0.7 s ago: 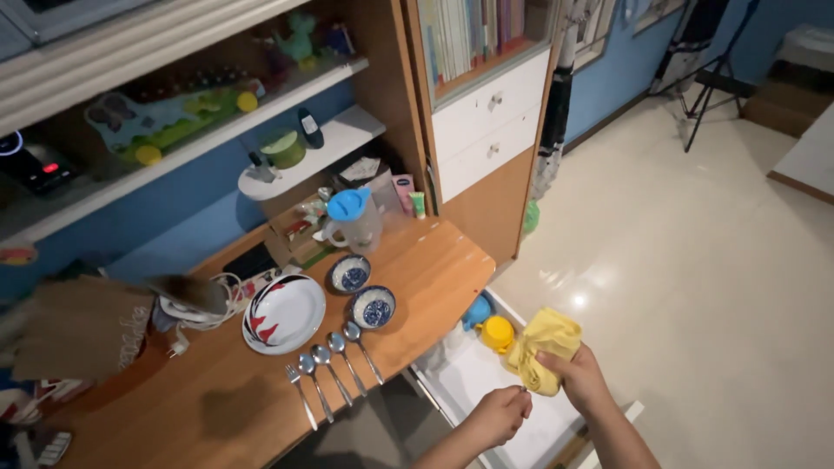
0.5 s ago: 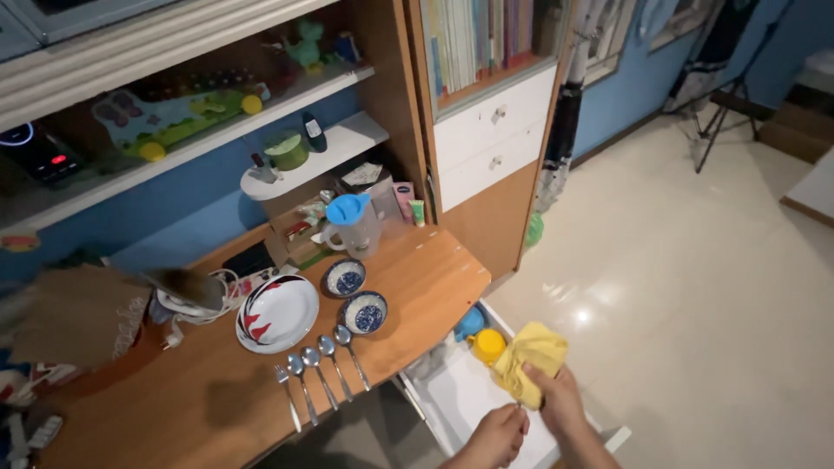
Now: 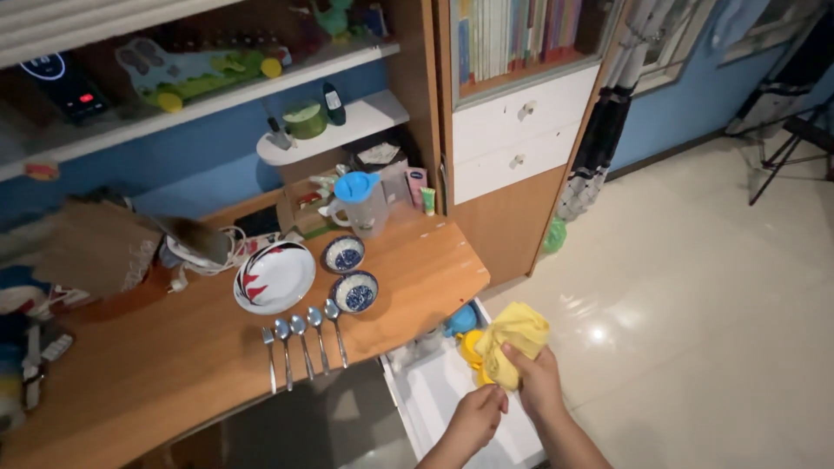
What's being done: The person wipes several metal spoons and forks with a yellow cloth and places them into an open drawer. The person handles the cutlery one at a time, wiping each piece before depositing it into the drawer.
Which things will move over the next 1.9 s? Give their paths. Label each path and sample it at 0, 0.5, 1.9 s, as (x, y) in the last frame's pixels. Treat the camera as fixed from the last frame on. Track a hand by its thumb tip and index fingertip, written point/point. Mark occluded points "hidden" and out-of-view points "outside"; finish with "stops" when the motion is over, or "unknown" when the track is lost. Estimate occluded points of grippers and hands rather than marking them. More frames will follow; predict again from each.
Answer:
yellow cloth: (512, 341) (502, 350) (460, 353)
metal cutlery piece: (496, 384) (489, 397) (436, 389)
left hand: (501, 391)/(502, 410) (490, 398)/(495, 421) (433, 395)/(433, 413)
right hand: (505, 346)/(505, 334) (497, 360)/(495, 348) (448, 350)/(461, 341)

